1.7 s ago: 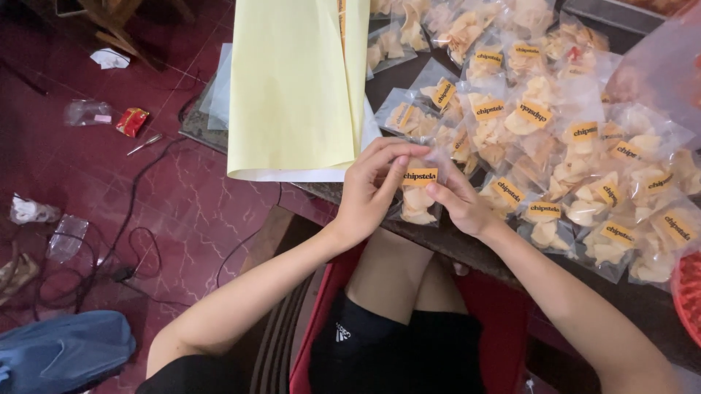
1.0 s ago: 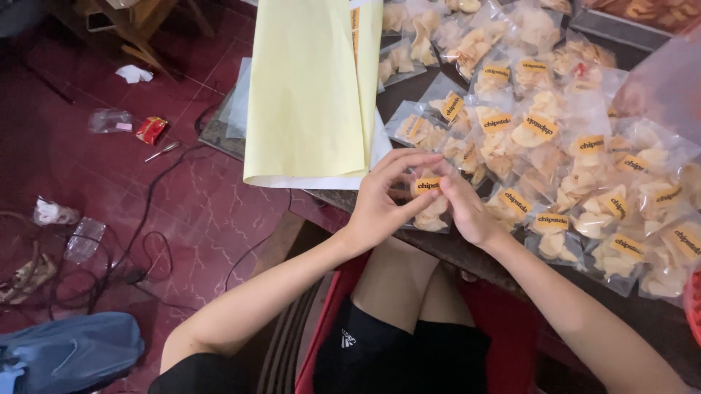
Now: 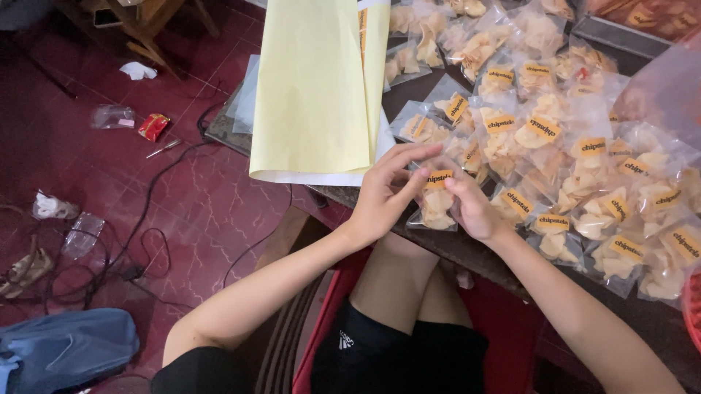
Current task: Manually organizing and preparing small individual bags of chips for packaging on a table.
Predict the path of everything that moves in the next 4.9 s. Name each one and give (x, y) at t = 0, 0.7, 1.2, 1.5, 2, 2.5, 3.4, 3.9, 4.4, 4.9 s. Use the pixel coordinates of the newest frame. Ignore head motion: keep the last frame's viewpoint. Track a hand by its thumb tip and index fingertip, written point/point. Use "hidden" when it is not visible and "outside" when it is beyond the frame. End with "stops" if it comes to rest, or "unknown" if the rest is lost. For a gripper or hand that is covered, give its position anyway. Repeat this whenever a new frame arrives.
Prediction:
left hand: (427, 167)/(440, 145) (433, 175)/(443, 148) (443, 189)/(443, 146) (435, 177)/(441, 143) (427, 174)/(435, 140) (443, 189)/(437, 141) (437, 185)/(451, 178) (438, 187)/(454, 174) stops
right hand: (448, 186)/(421, 175) (441, 182)/(423, 168) (445, 190)/(428, 164) (442, 196)/(423, 172) (441, 202)/(435, 168) (447, 185)/(428, 172) (439, 179)/(423, 167) (439, 184)/(421, 191) stops

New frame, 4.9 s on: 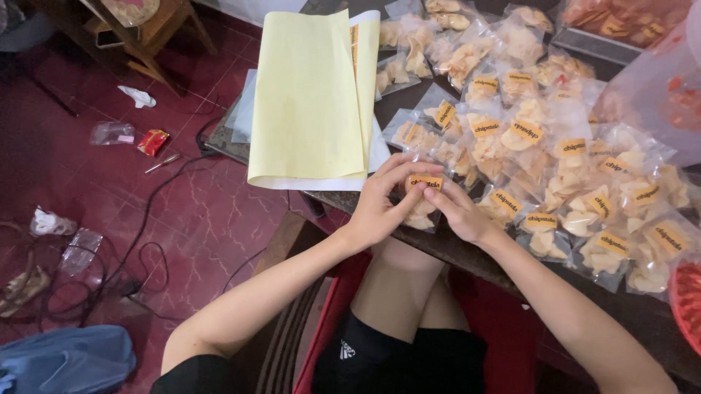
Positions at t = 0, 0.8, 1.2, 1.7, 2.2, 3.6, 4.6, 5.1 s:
left hand: (426, 183)/(442, 169) (428, 184)/(444, 169) (424, 187)/(443, 170) (430, 193)/(444, 170) (429, 190)/(443, 173) (431, 190)/(448, 151) (432, 191)/(447, 171) (433, 188)/(446, 166)
right hand: (428, 191)/(411, 192) (426, 190)/(409, 191) (426, 192)/(409, 185) (439, 173)/(410, 170) (432, 186)/(412, 178) (434, 181)/(419, 160) (431, 185)/(420, 164) (430, 187)/(419, 161)

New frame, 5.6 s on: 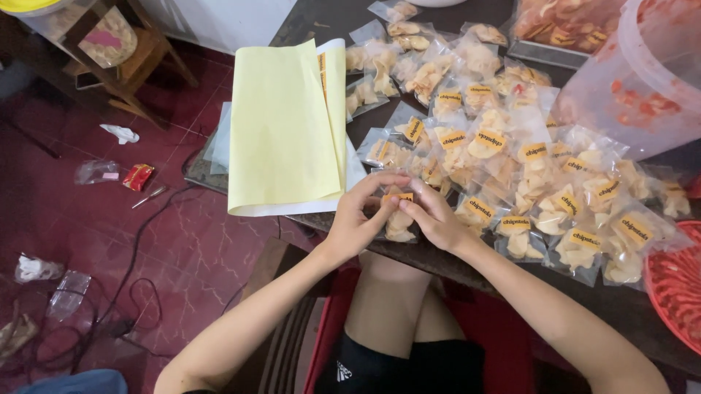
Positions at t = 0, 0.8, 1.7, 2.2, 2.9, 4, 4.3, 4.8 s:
small clear bag of chips with yellow label: (399, 211) (400, 220) (403, 218) (405, 220) (409, 220) (428, 230) (434, 225) (444, 214)
left hand: (400, 195)/(410, 178) (399, 197)/(414, 179) (403, 204)/(414, 175) (406, 203)/(417, 175) (408, 212)/(418, 177) (413, 210)/(425, 180) (418, 223)/(420, 178) (408, 220)/(410, 180)
right hand: (401, 200)/(386, 185) (399, 206)/(393, 201) (396, 210)/(387, 194) (401, 213)/(388, 186) (406, 200)/(388, 185) (410, 219)/(390, 182) (408, 203)/(398, 173) (423, 184)/(442, 141)

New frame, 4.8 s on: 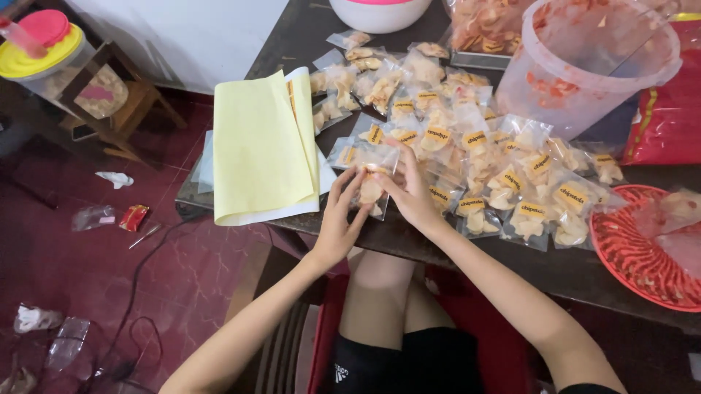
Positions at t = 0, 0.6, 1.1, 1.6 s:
small clear bag of chips with yellow label: (375, 178) (345, 163) (350, 112) (350, 112)
left hand: (369, 205)/(364, 169) (347, 191)/(343, 155) (347, 183)/(342, 149) (343, 191)/(357, 156)
right hand: (375, 171)/(386, 134) (352, 192)/(345, 169) (374, 171)/(373, 137) (351, 248)/(332, 233)

